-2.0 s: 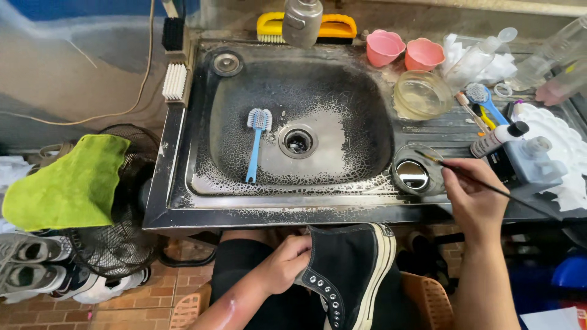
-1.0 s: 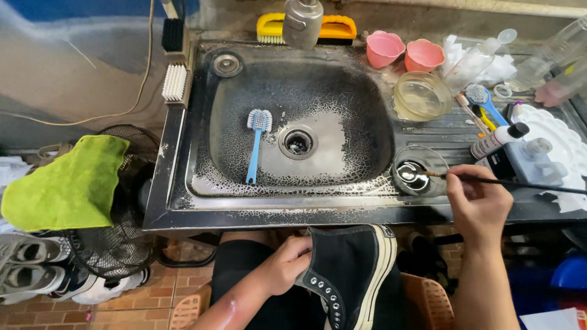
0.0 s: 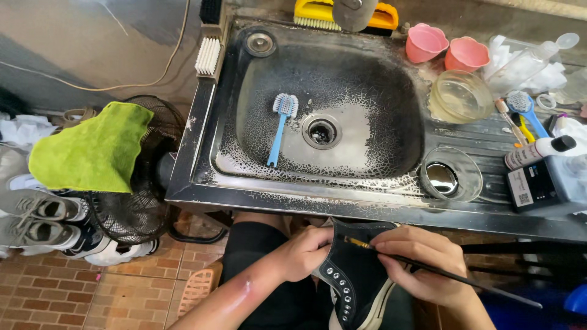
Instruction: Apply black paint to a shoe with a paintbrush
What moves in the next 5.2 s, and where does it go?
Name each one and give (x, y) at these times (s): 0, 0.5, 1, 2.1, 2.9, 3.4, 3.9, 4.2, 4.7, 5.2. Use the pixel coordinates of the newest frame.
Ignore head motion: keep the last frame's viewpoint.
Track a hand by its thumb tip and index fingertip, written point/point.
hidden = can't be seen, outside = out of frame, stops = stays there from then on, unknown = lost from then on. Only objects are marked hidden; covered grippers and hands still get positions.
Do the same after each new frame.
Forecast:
black high-top canvas sneaker: (359, 280) (359, 282) (359, 282) (359, 284) (360, 283) (361, 279) (362, 279) (364, 277) (364, 285) (380, 300)
long black-handled paintbrush: (442, 273) (436, 277) (438, 279) (431, 292) (440, 282) (445, 271) (440, 257) (471, 251) (435, 263) (471, 313)
left hand: (337, 245)/(347, 251) (342, 245)/(354, 248) (342, 245)/(355, 248) (338, 250)/(346, 257) (338, 249)/(345, 258) (343, 248)/(349, 255) (340, 246)/(340, 260) (337, 249)/(340, 260) (291, 263)/(298, 281) outside/(343, 314)
right hand: (378, 257)/(378, 252) (371, 269)/(371, 265) (373, 265)/(371, 263) (364, 279)/(364, 277) (378, 265)/(375, 263) (381, 251)/(378, 248) (381, 241)/(378, 239) (411, 219)/(411, 212) (420, 240)/(407, 235) (468, 287)/(450, 277)

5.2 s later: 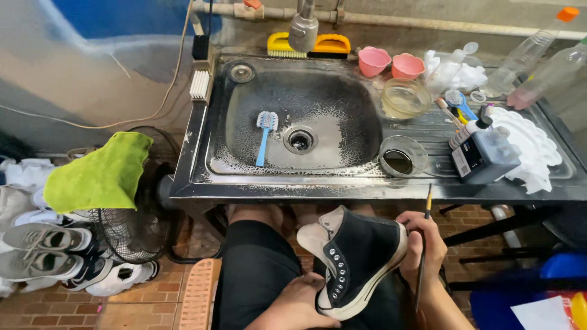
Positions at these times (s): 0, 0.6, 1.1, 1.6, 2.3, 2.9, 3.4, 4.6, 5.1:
black high-top canvas sneaker: (358, 261) (323, 258) (307, 284) (306, 270) (315, 269) stops
long black-handled paintbrush: (423, 252) (428, 295) (483, 269) (469, 148) (451, 145) (400, 241) (376, 251) (365, 254) (369, 251)
left hand: (339, 322)/(332, 288) (258, 277)/(253, 247) (246, 243)/(258, 226) (251, 248)/(251, 232) (278, 263)/(252, 241) (291, 238)/(291, 209) (284, 229)/(293, 208) stops
right hand: (417, 230)/(407, 229) (420, 289)/(412, 285) (460, 252)/(437, 238) (426, 153)/(426, 153) (416, 156)/(415, 155) (360, 241)/(353, 238) (327, 247)/(325, 244) (320, 243)/(318, 244) (324, 242)/(322, 244)

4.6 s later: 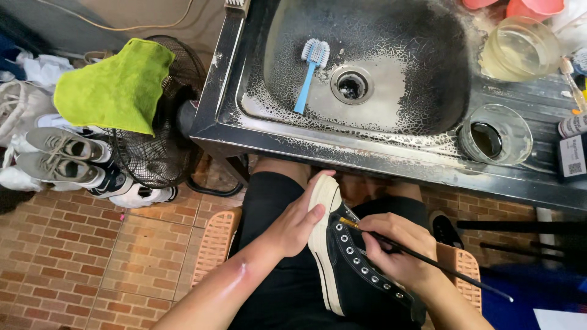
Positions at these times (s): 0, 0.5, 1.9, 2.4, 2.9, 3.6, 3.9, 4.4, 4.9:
black high-top canvas sneaker: (356, 261) (356, 261) (356, 260) (378, 255) (386, 275) (387, 278) stops
long black-handled paintbrush: (426, 259) (430, 256) (447, 252) (566, 305) outside outside outside (453, 327) (464, 327)
left hand: (322, 204)/(332, 173) (322, 205)/(334, 174) (323, 208)/(333, 175) (345, 300)/(325, 236) (348, 328)/(330, 273) outside/(336, 278) outside/(335, 280) (346, 328)/(334, 282) (343, 311)/(333, 281)
right hand: (366, 230)/(362, 229) (371, 229)/(367, 230) (384, 236)/(378, 237) (557, 295)/(545, 288) (416, 323)/(420, 309) (393, 307)/(395, 303) (395, 305)/(396, 301) (411, 296)/(410, 295) (415, 292)/(415, 290)

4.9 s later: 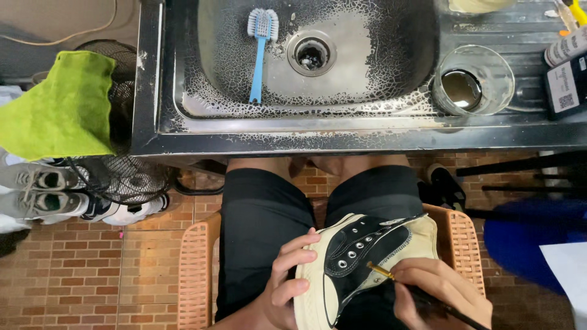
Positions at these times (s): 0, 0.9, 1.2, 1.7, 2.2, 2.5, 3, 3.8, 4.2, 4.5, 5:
black high-top canvas sneaker: (363, 269) (364, 268) (363, 268) (361, 269) (359, 266) (361, 265) (364, 265) (325, 246) (326, 254) (331, 266) (353, 255)
long black-handled paintbrush: (448, 309) (432, 318) (448, 314) (465, 287) (501, 278) (523, 268) (544, 257) (572, 257) (516, 258) (548, 238) (557, 231)
left hand: (321, 311)/(305, 283) (319, 314)/(307, 283) (318, 306)/(307, 284) (318, 304)/(307, 285) (318, 302)/(305, 285) (318, 302)/(307, 285) (317, 299)/(307, 286) (252, 241)/(255, 194) (251, 228)/(263, 193) (268, 240)/(289, 194) (295, 212)/(299, 190)
right hand: (394, 278)/(393, 276) (387, 285)/(383, 289) (393, 283)/(391, 281) (408, 255)/(408, 251) (423, 237)/(423, 237) (451, 228)/(446, 227) (471, 223)/(469, 226) (513, 224)/(519, 220) (488, 213)/(492, 206) (505, 208)/(504, 208) (498, 203)/(495, 207)

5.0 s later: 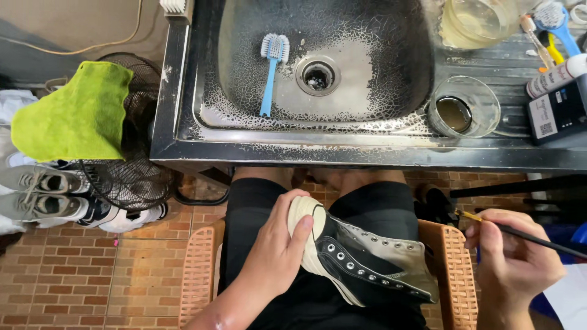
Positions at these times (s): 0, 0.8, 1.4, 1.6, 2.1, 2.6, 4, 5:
black high-top canvas sneaker: (358, 258) (342, 263) (343, 253) (338, 250) (336, 250) (329, 254) stops
long black-handled paintbrush: (543, 242) outside (565, 86) (555, 86) (559, 96) (458, 246) (443, 226) (442, 261)
left hand: (306, 215)/(307, 197) (304, 223)/(317, 198) (317, 216)/(330, 206) (311, 213)/(324, 204) stops
right hand: (490, 216)/(487, 219) (552, 182)/(560, 184) (481, 106)/(482, 105) (478, 107)/(478, 106) (494, 103)/(497, 99) (386, 244)/(384, 241) (365, 231)/(365, 227) (362, 241)/(363, 237)

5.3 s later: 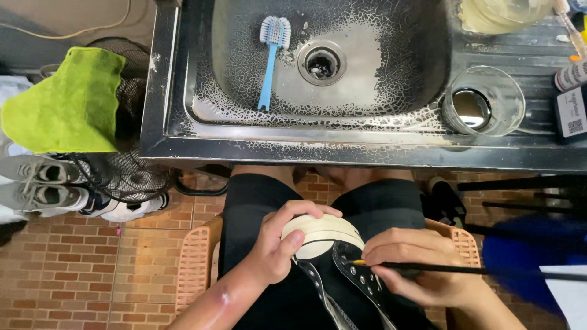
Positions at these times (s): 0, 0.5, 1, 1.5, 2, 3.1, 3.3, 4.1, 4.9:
black high-top canvas sneaker: (333, 274) (335, 274) (333, 273) (333, 274) (332, 274) (340, 271) (344, 274) (364, 259) (360, 269)
long black-handled paintbrush: (468, 270) (472, 276) (463, 281) (460, 289) (449, 297) outside outside outside outside
left hand: (302, 230)/(320, 216) (303, 230)/(321, 216) (302, 229)/(320, 215) (302, 231)/(320, 215) (301, 230)/(321, 214) (290, 220)/(329, 196) (295, 227)/(335, 202) (301, 216)/(310, 191) (312, 269)/(303, 213)
right hand: (374, 268)/(366, 262) (373, 271)/(368, 264) (374, 257)/(367, 249) (366, 264)/(364, 254) (364, 264)/(362, 254) (573, 160)/(570, 147) outside/(577, 116) (516, 95)/(515, 98) (542, 127)/(544, 128)

